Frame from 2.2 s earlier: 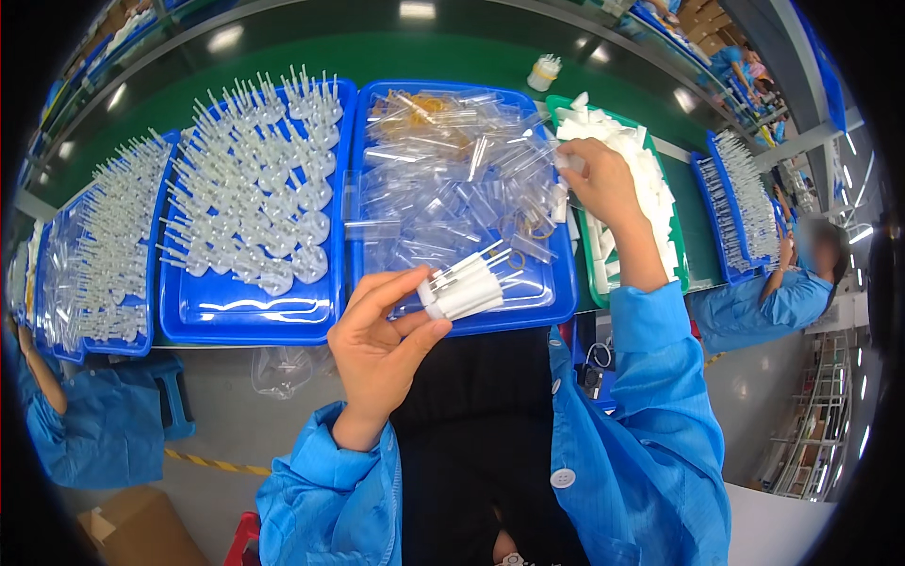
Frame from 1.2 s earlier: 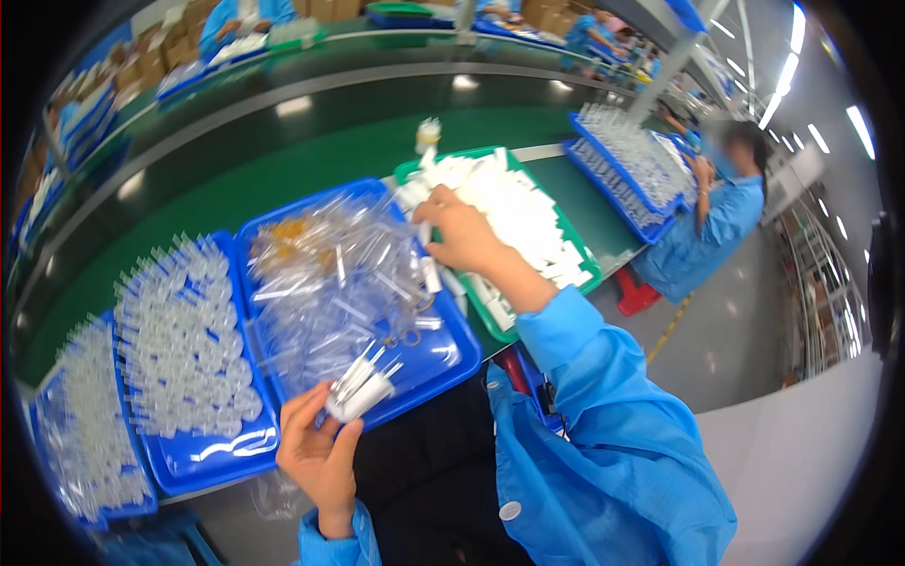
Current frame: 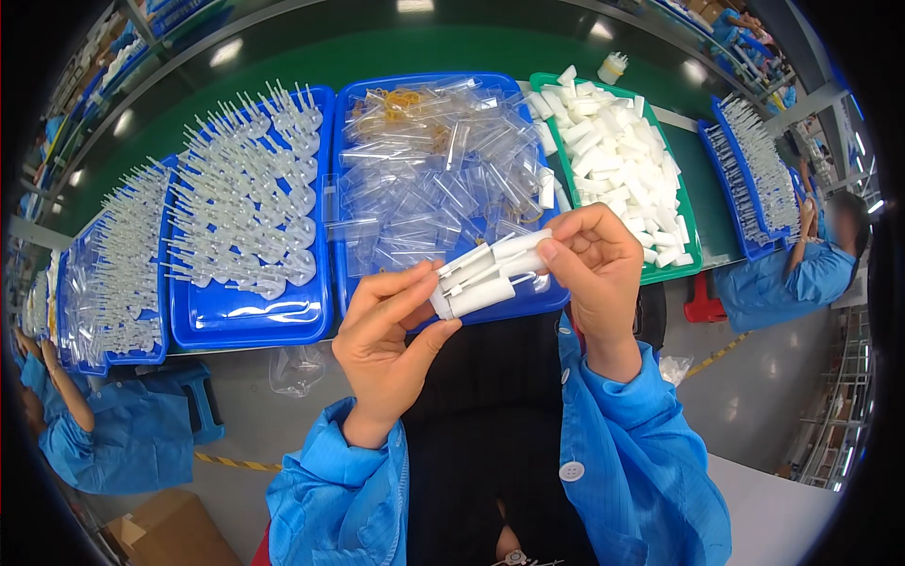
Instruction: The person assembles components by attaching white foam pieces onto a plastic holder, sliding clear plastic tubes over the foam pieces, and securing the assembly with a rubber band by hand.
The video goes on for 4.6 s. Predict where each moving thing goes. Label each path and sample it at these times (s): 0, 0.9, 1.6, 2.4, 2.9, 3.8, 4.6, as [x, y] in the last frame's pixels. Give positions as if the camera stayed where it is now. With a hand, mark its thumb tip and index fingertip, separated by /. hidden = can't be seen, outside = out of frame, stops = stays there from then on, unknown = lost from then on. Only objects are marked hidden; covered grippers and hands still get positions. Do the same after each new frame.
white plastic pronged holder with foam: [468, 284] [467, 287] [475, 283] [461, 282] [464, 280] [469, 276] [496, 281]
white foam piece: [520, 252] [473, 275] hidden hidden hidden hidden hidden
white foam piece: hidden hidden [625, 208] [512, 259] [507, 254] [491, 263] [494, 276]
left hand: [455, 321]/[435, 273] [449, 325]/[432, 279] [460, 322]/[443, 280] [449, 321]/[436, 283] [448, 317]/[443, 278] [450, 311]/[452, 276] [489, 316]/[469, 257]
right hand: [545, 245]/[558, 233] [627, 203]/[628, 177] [616, 201]/[626, 187] [533, 253]/[536, 237] [529, 252]/[525, 229] [518, 265]/[507, 238] [509, 244]/[496, 206]

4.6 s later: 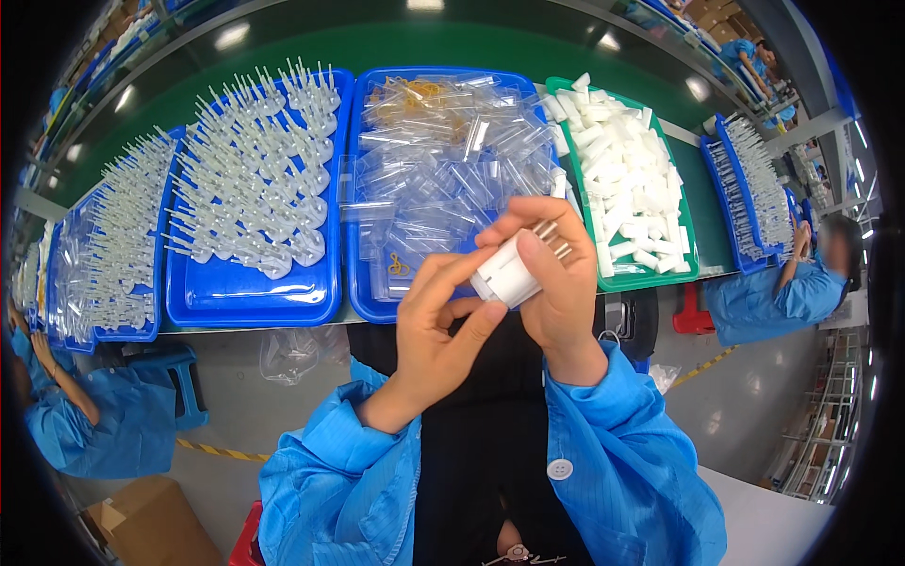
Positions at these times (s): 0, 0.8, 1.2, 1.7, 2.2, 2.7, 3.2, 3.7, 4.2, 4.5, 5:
white plastic pronged holder with foam: [512, 270] [434, 289] [342, 280] [376, 274] [428, 268] [445, 262] [447, 268] [444, 266] [442, 262] [443, 262] [443, 270]
clear plastic tube: hidden hidden hidden [471, 193] [527, 227] [533, 230] [522, 233] [533, 255] [523, 270] [521, 270] [511, 269]
left hand: [502, 306]/[486, 246] [445, 310]/[430, 256] [342, 298]/[325, 254] [391, 300]/[370, 257] [444, 299]/[426, 246] [469, 291]/[454, 241] [477, 300]/[463, 272] [467, 294]/[457, 256] [472, 291]/[463, 251] [471, 289]/[465, 249] [472, 297]/[467, 261]
right hand: [529, 234]/[516, 198] [479, 221]/[441, 207] [376, 216]/[369, 193] [455, 224]/[452, 175] [541, 248]/[511, 195] [548, 257]/[514, 204] [545, 255]/[496, 212] [549, 265]/[526, 218] [535, 267]/[541, 247] [529, 270]/[536, 250] [527, 259]/[534, 247]

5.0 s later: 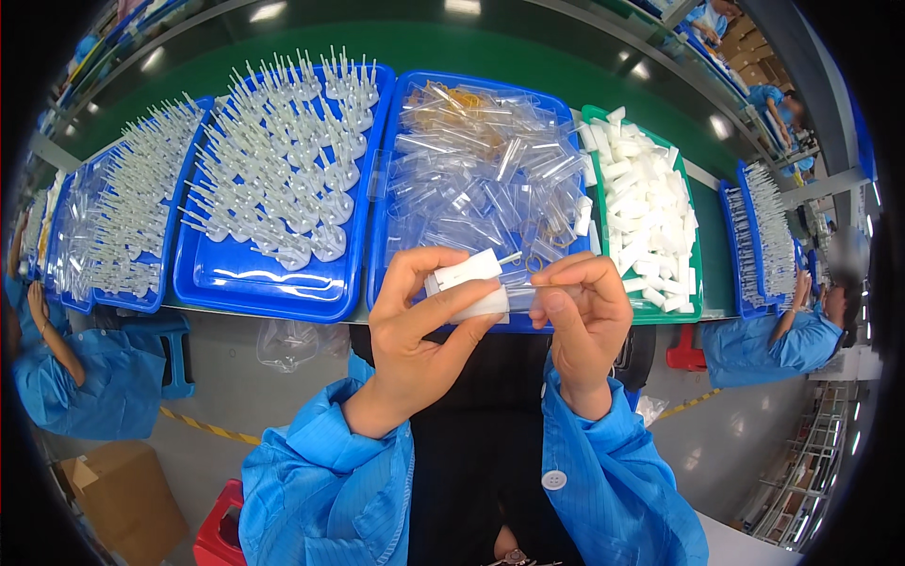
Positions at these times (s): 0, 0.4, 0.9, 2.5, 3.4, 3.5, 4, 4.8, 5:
white plastic pronged holder with foam: [468, 287] [464, 288] [485, 277] [436, 277] [460, 284] [451, 287] [460, 294] stops
clear plastic tube: [534, 296] [529, 295] [527, 255] [452, 281] hidden hidden hidden hidden hidden
clear plastic tube: hidden hidden hidden hidden [525, 308] [541, 298] [543, 291] [526, 298] [524, 300]
left hand: [492, 317]/[494, 283] [489, 317]/[490, 286] [467, 304]/[496, 257] [423, 304]/[412, 245] [468, 312]/[460, 283] [458, 303]/[446, 272] [467, 315]/[467, 280] [467, 314]/[475, 280] [467, 318]/[478, 286]
right hand: [552, 289]/[559, 278] [533, 296]/[548, 274] [482, 307]/[563, 220] [512, 290]/[509, 270] [510, 328]/[514, 278] [525, 317]/[530, 251] [553, 295]/[567, 258] [531, 307]/[555, 273] [531, 308]/[553, 275]

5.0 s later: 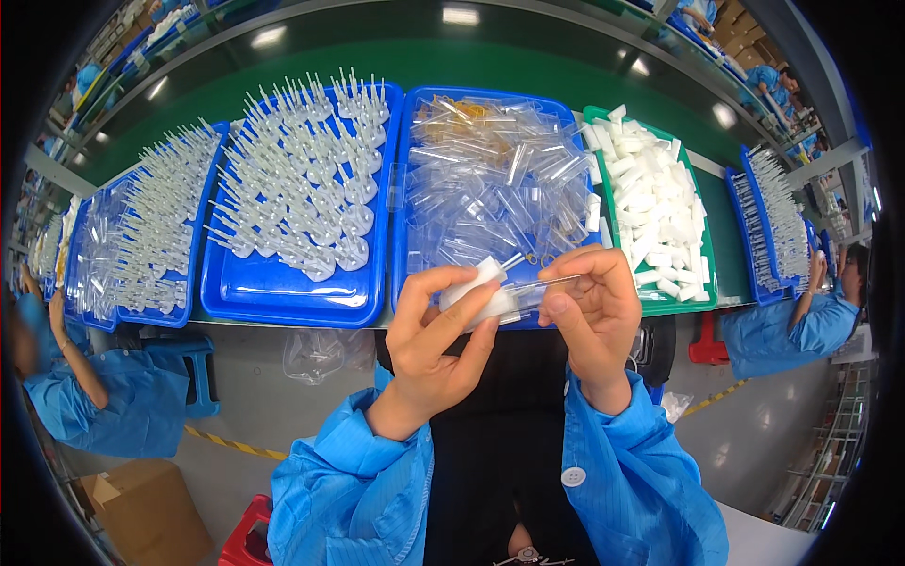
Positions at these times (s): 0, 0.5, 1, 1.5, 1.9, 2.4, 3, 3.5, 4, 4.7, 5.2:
white plastic pronged holder with foam: [475, 293] [481, 300] [489, 303] [522, 297] [528, 294] [499, 281] [514, 290] [506, 291] [498, 295] stops
clear plastic tube: [540, 293] [541, 303] [536, 302] [561, 279] [534, 296] hidden hidden hidden hidden hidden hidden
clear plastic tube: hidden hidden hidden hidden hidden hidden [603, 258] [560, 296] [580, 287] [566, 291] [561, 292]
left hand: [487, 315]/[496, 283] [493, 321]/[506, 292] [496, 332]/[498, 297] [516, 329]/[509, 299] [533, 322]/[512, 294] [504, 314]/[487, 257] [506, 321]/[504, 288] [509, 312]/[504, 281] [510, 312]/[508, 279] stops
right hand: [547, 301]/[566, 268] [544, 306]/[563, 275] [542, 304]/[562, 276] [518, 329]/[590, 246] [511, 321]/[571, 265] [584, 280]/[608, 232] [590, 266]/[597, 250] [548, 316]/[547, 257] [592, 290]/[584, 247] [584, 298]/[587, 271] [580, 301]/[586, 274]

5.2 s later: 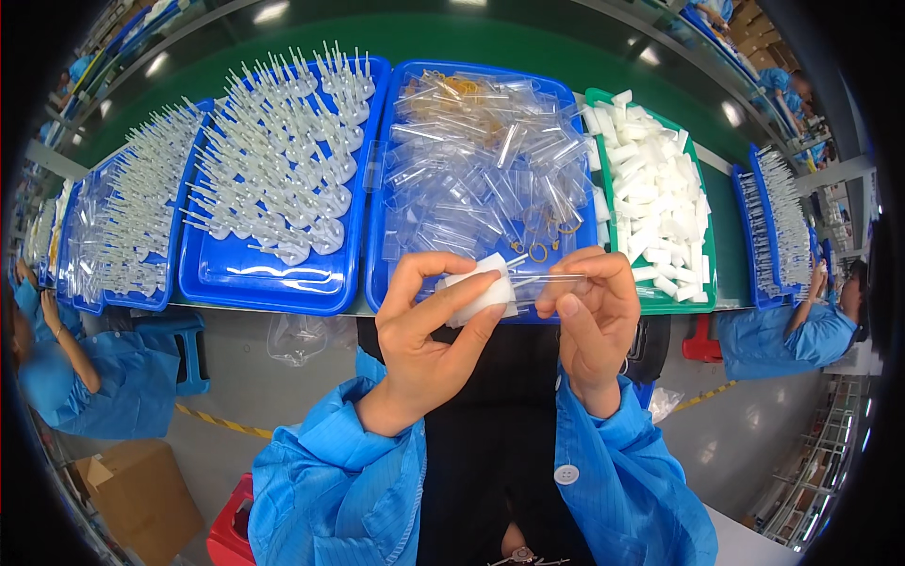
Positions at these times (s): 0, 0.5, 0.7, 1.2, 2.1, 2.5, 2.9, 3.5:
white plastic pronged holder with foam: [477, 290] [495, 274] [503, 282] [480, 280] [461, 303] [492, 304] [489, 292] [486, 299]
clear plastic tube: [544, 287] [540, 262] [532, 256] [492, 286] hidden hidden hidden hidden
clear plastic tube: hidden hidden hidden hidden [528, 245] [572, 248] [544, 302] [595, 266]
left hand: [493, 307]/[492, 272] [493, 314]/[502, 256] [496, 309]/[501, 253] [489, 310]/[459, 239] [477, 316]/[449, 295] [494, 335]/[490, 300] [495, 307]/[489, 275] [497, 315]/[486, 284]
right hand: [564, 299]/[574, 269] [533, 279]/[567, 230] [483, 303]/[555, 222] [478, 335]/[539, 246] [538, 261]/[546, 246] [597, 248]/[581, 223] [584, 288]/[560, 272] [615, 271]/[613, 244]

